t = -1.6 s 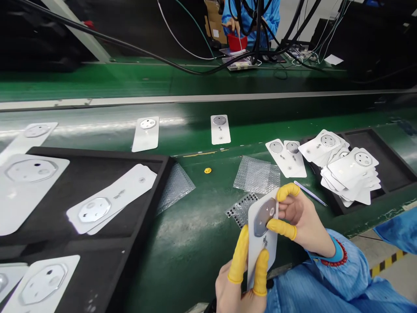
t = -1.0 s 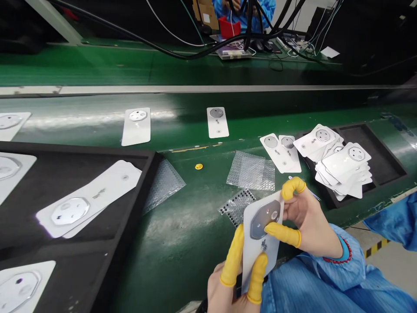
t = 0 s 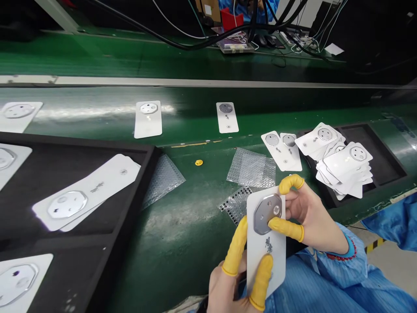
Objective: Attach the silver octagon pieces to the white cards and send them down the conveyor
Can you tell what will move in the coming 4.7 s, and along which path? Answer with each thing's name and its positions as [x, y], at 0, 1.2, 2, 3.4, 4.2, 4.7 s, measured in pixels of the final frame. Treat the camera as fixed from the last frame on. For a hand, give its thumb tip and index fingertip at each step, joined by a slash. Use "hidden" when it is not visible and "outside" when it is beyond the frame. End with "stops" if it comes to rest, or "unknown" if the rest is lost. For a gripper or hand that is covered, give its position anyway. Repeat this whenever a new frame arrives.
white card with silver octagon: [266, 243] [266, 257] [246, 240] [246, 240] [246, 240] [240, 237]
clear sheet with black dot stickers: [236, 204] [236, 204] [262, 232] [258, 224] [259, 214] [267, 205]
left hand: [259, 259]/[238, 222] [270, 225]/[259, 216] [246, 210]/[246, 216] [252, 206]/[251, 204] [239, 203]/[238, 201] [248, 229]/[234, 204]
right hand: [269, 235]/[284, 200] [264, 220]/[265, 205] [288, 208]/[272, 215] [255, 203]/[249, 203] [261, 204]/[252, 206] [256, 211]/[253, 213]

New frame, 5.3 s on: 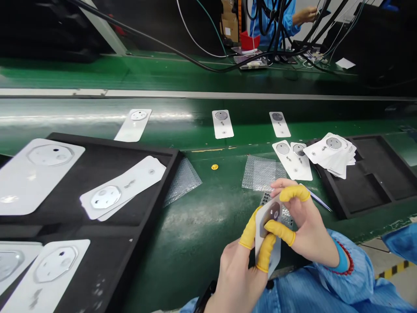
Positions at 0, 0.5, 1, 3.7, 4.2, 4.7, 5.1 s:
white card with silver octagon: [268, 237] [272, 252] [269, 255] hidden hidden [357, 194] [357, 194]
white card with silver octagon: [280, 124] [280, 124] [280, 124] hidden [284, 131] [277, 156] [277, 156]
white card with silver octagon: [223, 124] [223, 124] [223, 124] [223, 124] [223, 124] [253, 115] [236, 111]
left hand: [270, 244]/[275, 234] [271, 245]/[271, 242] [268, 233]/[265, 239] [240, 208]/[237, 201] [239, 207]/[237, 200] [241, 206]/[241, 200] [236, 205]/[233, 194]
right hand: [269, 220]/[274, 207] [267, 220]/[269, 203] [269, 222]/[260, 209] unknown

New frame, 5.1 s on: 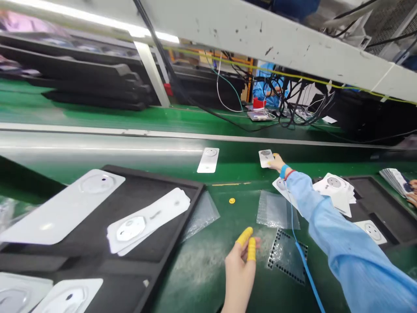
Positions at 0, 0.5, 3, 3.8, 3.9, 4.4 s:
white card with silver octagon: [267, 158] [219, 241] [270, 258] [278, 263] [278, 263] [286, 262]
clear sheet with black dot stickers: [288, 256] [286, 275] [281, 269] [296, 247] stops
left hand: [255, 242]/[249, 230] [230, 240]/[207, 225] [271, 239]/[269, 249] [283, 274]/[268, 243] [284, 276]/[274, 248] [286, 277]/[289, 252]
right hand: [262, 161]/[263, 159] [289, 260]/[288, 241] [281, 261]/[269, 257] [286, 250]/[283, 249] [287, 250]/[285, 249] [290, 252]/[297, 229]

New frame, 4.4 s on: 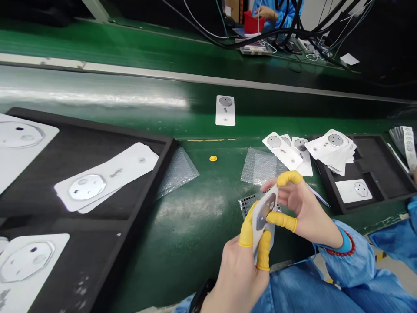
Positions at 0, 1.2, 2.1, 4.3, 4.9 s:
white card with silver octagon: [265, 223] [259, 236] [244, 224] [273, 214] [306, 234]
clear sheet with black dot stickers: [253, 207] hidden [272, 208] hidden [261, 189]
left hand: [262, 237]/[268, 216] [265, 228]/[256, 216] [241, 208]/[244, 208] [281, 209]/[266, 200] [292, 225]/[288, 210]
right hand: [268, 218]/[280, 194] [269, 230]/[277, 189] [285, 211]/[276, 185] [296, 196]/[295, 196] [308, 212]/[309, 212]

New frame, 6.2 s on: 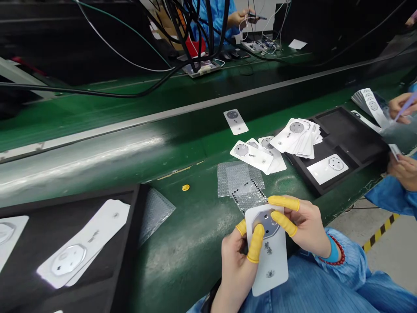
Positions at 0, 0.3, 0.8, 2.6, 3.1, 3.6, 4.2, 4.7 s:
white card with silver octagon: [267, 248] [266, 245] [244, 232] [139, 146] [159, 179] [179, 212] [223, 231] [223, 231]
white card with silver octagon: [236, 122] [236, 122] [236, 122] hidden [301, 149] [330, 161] stops
clear sheet with black dot stickers: [248, 197] [248, 197] [248, 197] [248, 197] [248, 197] [248, 197] [249, 218] [252, 209]
left hand: [265, 227]/[268, 221] [262, 219]/[264, 216] [236, 193]/[238, 197] [154, 144]/[139, 134] unknown
right hand: [273, 216]/[268, 203] [267, 208]/[262, 196] [251, 192]/[248, 177] unknown

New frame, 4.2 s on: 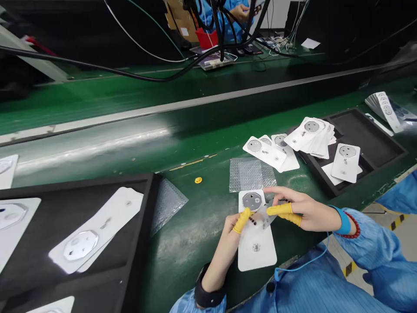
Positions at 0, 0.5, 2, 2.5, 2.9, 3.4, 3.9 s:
white card with silver octagon: [255, 230] [255, 230] [255, 230] [226, 225] [255, 227] [259, 221] [263, 225]
clear sheet with black dot stickers: [263, 214] [267, 205] [257, 200] stops
left hand: [253, 211]/[257, 223] [257, 217]/[255, 211] [248, 214]/[246, 227] [233, 217]/[204, 201] [262, 230]/[235, 203] [262, 232]/[241, 211] [265, 234]/[240, 203]
right hand: [285, 213]/[267, 217] [273, 197]/[269, 193] [254, 221]/[251, 224] [266, 202]/[265, 205] [259, 216]/[256, 217] [264, 217]/[268, 216] [263, 221]/[259, 192]

